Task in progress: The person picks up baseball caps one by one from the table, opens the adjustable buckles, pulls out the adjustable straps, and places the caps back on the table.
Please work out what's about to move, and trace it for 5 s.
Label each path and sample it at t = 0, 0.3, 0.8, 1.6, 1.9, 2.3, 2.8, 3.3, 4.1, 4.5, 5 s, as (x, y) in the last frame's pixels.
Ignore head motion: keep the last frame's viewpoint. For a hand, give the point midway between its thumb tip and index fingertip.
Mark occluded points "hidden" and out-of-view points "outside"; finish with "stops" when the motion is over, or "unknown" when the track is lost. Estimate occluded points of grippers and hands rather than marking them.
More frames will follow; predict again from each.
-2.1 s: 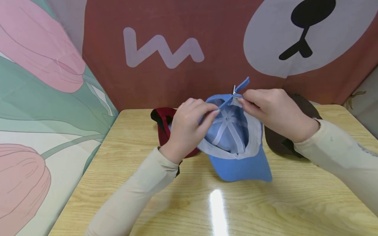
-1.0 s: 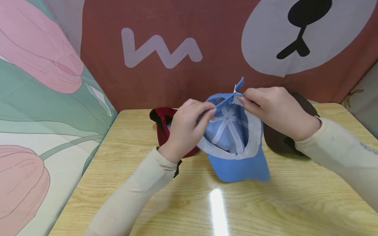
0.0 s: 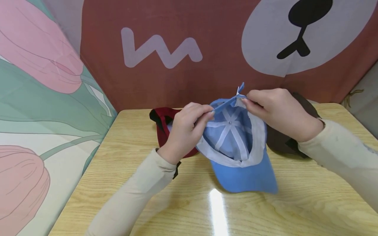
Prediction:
light blue baseball cap: (236, 143) (236, 138) (238, 139) (239, 140) (239, 139) (239, 139) (239, 139) (239, 140) (240, 140) (238, 132) (235, 128)
left hand: (216, 114) (217, 116) (217, 117) (217, 119) (216, 119) (216, 119) (215, 121) (214, 123) (210, 121) (209, 123) (205, 120)
right hand: (251, 108) (252, 107) (253, 105) (255, 105) (255, 105) (255, 104) (255, 104) (258, 102) (262, 101) (258, 97) (260, 88)

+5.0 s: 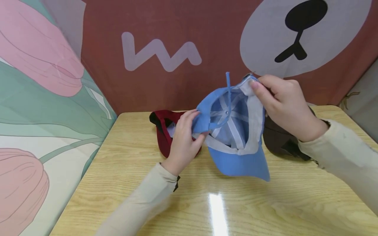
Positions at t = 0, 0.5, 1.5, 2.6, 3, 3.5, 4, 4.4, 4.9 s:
light blue baseball cap: (234, 130) (233, 125) (229, 127) (222, 120) (221, 118) (223, 121) (227, 125) (233, 124) (236, 124)
left hand: (205, 122) (204, 126) (199, 139) (194, 133) (193, 131) (196, 136) (191, 134) (186, 136) (185, 139)
right hand: (258, 90) (261, 85) (267, 89) (253, 137) (250, 146) (251, 160) (254, 161) (255, 159) (254, 157)

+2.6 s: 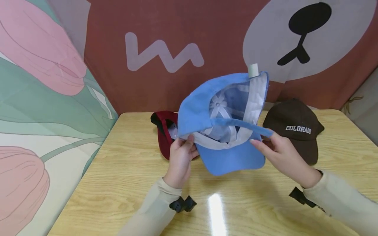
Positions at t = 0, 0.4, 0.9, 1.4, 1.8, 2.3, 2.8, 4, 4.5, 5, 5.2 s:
light blue baseball cap: (224, 122) (224, 120) (225, 123) (229, 127) (236, 126) (239, 126) (239, 131) (236, 128) stops
left hand: (196, 134) (195, 133) (198, 137) (193, 135) (188, 137) (186, 140) stops
right hand: (255, 140) (252, 149) (253, 163) (255, 164) (257, 162) (255, 160) (253, 157) (275, 154) (287, 154) (298, 151) (303, 148)

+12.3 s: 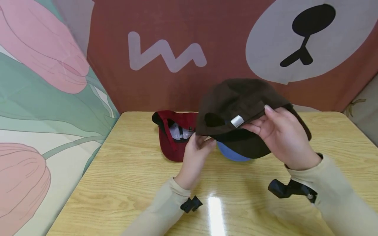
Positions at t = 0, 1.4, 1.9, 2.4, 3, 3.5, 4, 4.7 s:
dark brown Colorado baseball cap: (248, 117) (249, 127) (238, 131) (244, 137) (241, 142) (237, 141) (241, 139) (231, 145)
left hand: (213, 135) (224, 123) (232, 117) (239, 115) (236, 127) (236, 131) (230, 125) (224, 113)
right hand: (257, 102) (251, 117) (257, 110) (257, 106) (249, 112) (251, 108) (249, 100) (242, 114)

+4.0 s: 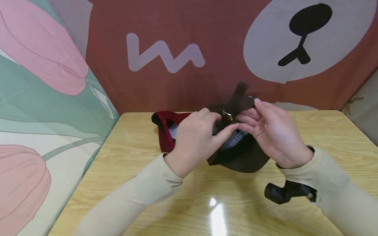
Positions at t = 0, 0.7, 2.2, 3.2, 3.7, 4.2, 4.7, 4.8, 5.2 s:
dark brown Colorado baseball cap: (239, 138) (229, 144) (226, 149) (231, 152) (231, 151) (233, 149) (234, 147) stops
left hand: (228, 125) (222, 112) (228, 107) (227, 115) (226, 117) (227, 117) (228, 112) stops
right hand: (247, 100) (240, 114) (240, 114) (246, 118) (248, 116) (249, 115) (253, 111) (254, 110) (257, 110)

